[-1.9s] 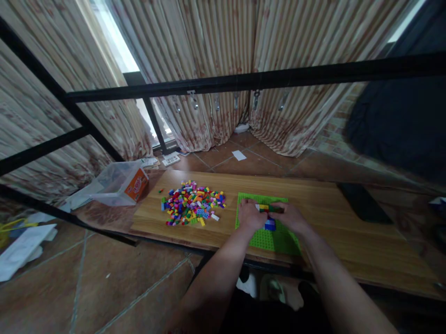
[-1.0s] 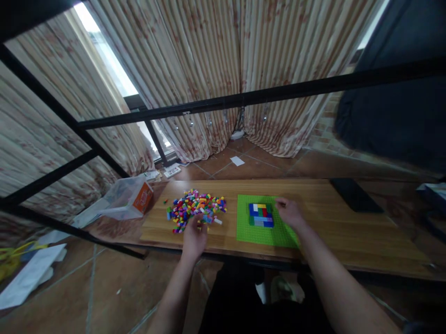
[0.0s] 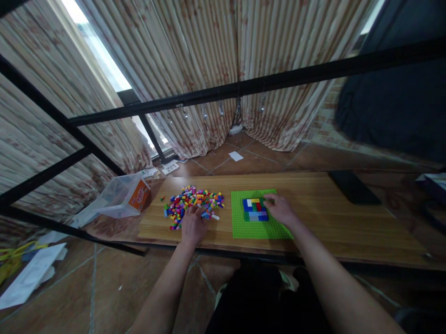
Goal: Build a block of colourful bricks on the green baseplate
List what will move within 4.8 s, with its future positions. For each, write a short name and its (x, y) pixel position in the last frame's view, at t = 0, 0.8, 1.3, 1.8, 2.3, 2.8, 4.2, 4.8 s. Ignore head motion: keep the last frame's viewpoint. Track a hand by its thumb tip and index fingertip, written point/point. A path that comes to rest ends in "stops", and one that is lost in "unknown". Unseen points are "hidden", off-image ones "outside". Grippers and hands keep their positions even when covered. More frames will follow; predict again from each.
light blue brick: hidden (258, 202) (267, 204) (268, 207) (265, 207) stops
left hand: (201, 218)/(206, 211) (260, 203)/(259, 202) (256, 204)/(259, 204) (244, 204)/(242, 199) (247, 204)/(245, 198) (247, 205)/(245, 198) (210, 223)/(211, 217) (201, 230)/(200, 222)
right hand: (265, 202)/(262, 198) (266, 206)/(262, 198) (266, 209)/(263, 203) (267, 212)/(269, 210) (267, 213)/(263, 206) (267, 208)/(264, 204) (263, 204)/(266, 210) (264, 205)/(267, 211)

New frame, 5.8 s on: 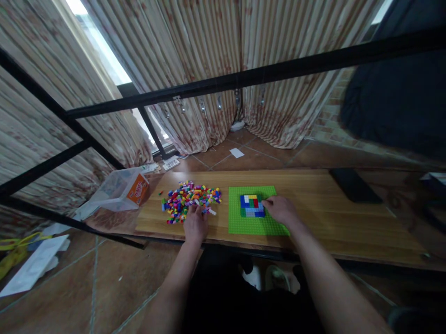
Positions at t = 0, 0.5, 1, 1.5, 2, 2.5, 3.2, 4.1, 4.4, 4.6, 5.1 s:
light blue brick: hidden (237, 207) (249, 200) (256, 205) (256, 206) (256, 201) (260, 201) (257, 208) stops
left hand: (205, 213)/(205, 209) (237, 205)/(236, 207) (249, 201)/(248, 204) (240, 206)/(239, 203) (242, 207)/(242, 204) (243, 208)/(243, 204) (243, 208)/(243, 205) (243, 209)/(243, 204) (242, 210)/(242, 205) (241, 210)/(241, 204) (241, 210)/(242, 201)
right hand: (263, 201)/(264, 207) (259, 197)/(256, 198) (251, 203)/(247, 201) (257, 206)/(254, 205) (257, 208)/(256, 206) (261, 200)/(261, 200) (259, 199)/(262, 202) (258, 203)/(263, 203) (257, 204)/(262, 203) (260, 197)/(263, 202) (262, 197)/(259, 199)

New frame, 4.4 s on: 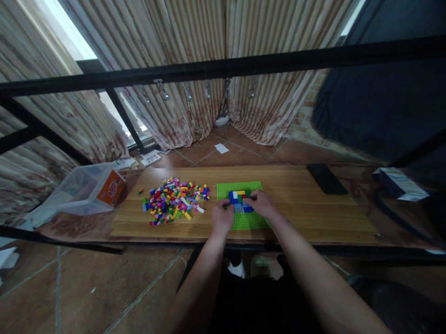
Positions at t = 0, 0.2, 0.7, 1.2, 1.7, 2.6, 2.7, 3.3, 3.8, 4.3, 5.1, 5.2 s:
red brick: hidden hidden hidden hidden hidden hidden hidden (155, 193) (172, 187) (238, 204) stops
left hand: (231, 206)/(231, 201) (230, 207)/(230, 200) (230, 206)/(231, 197) (226, 203)/(224, 195) (213, 210)/(211, 202) (154, 213)/(153, 206) (152, 207)/(152, 200) (159, 195)/(156, 197) (175, 190)/(175, 190) (238, 207)/(238, 207) (238, 208)/(235, 205) (238, 207)/(235, 205)
right hand: (245, 199)/(249, 198) (248, 193)/(250, 198) (249, 193)/(246, 194) (249, 191)/(247, 187) (238, 204)/(234, 193) (238, 204)/(235, 195) (238, 204)/(235, 195) (238, 204)/(235, 195) (244, 197)/(241, 188) (250, 193)/(248, 187) (239, 201)/(243, 190) (239, 203)/(243, 190)

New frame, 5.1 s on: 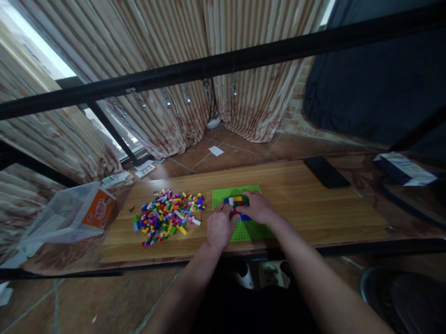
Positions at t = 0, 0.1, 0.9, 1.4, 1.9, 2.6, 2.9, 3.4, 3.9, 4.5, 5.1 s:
lime green brick: hidden hidden hidden hidden hidden hidden hidden (136, 221) (141, 209) (225, 215) (229, 215)
left hand: (236, 216)/(233, 213) (236, 215)/(233, 213) (235, 217)/(234, 212) (219, 214)/(219, 207) (212, 208)/(216, 203) (134, 226)/(137, 221) (133, 228)/(135, 220) (137, 227)/(140, 218) (144, 212)/(142, 208) (226, 219)/(225, 211) (230, 213)/(229, 218)
right hand: (237, 208)/(240, 195) (237, 209)/(241, 195) (236, 210)/(241, 197) (250, 186)/(247, 185) (253, 187)/(249, 187) (225, 191)/(225, 191) (224, 192)/(225, 192) (220, 192)/(220, 192) (236, 182)/(234, 183) (239, 188)/(234, 190) (238, 190)/(234, 192)

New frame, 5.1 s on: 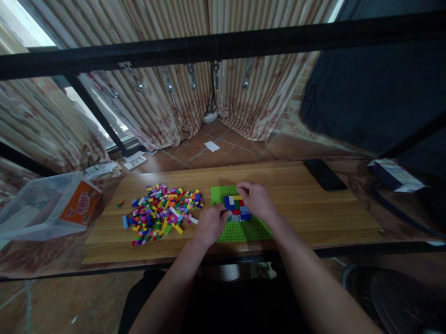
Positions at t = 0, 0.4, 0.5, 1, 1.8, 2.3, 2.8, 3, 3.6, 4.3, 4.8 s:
left hand: (229, 212)/(229, 217) (223, 216)/(227, 213) (223, 216)/(227, 214) (226, 214)/(230, 216) (225, 214)/(228, 220) (225, 214)/(228, 218) (225, 215)/(228, 218) (225, 215)/(228, 218) (223, 215)/(227, 221) (156, 201)/(161, 204) (153, 206)/(157, 207)
right hand: (239, 189)/(234, 191) (239, 189)/(234, 192) (239, 189)/(234, 192) (238, 191)/(234, 194) (238, 193)/(233, 195) (233, 220)/(230, 215) (233, 220)/(231, 218) (233, 219)/(230, 219) (233, 217)/(231, 214) (236, 204)/(236, 196) (232, 216)/(230, 200)

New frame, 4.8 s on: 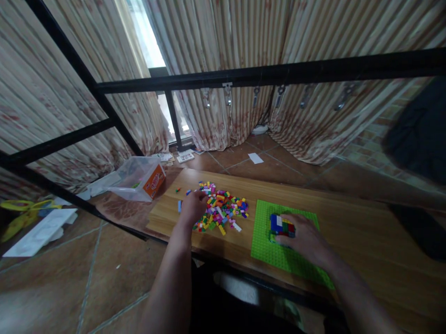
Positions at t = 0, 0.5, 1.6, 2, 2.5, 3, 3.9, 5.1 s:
left hand: (207, 199)/(208, 201) (217, 204)/(220, 203) (273, 230)/(272, 229) (278, 231)/(271, 224) (277, 232)/(269, 229) (278, 232)/(272, 231) (277, 231)/(271, 236) (272, 231)/(271, 237)
right hand: (278, 236)/(278, 218) (285, 223)/(284, 214) (296, 214)/(290, 212) (282, 233)/(276, 225) (280, 232)/(276, 231) (280, 230)/(277, 231) (281, 230)/(278, 230) (282, 229)/(282, 229)

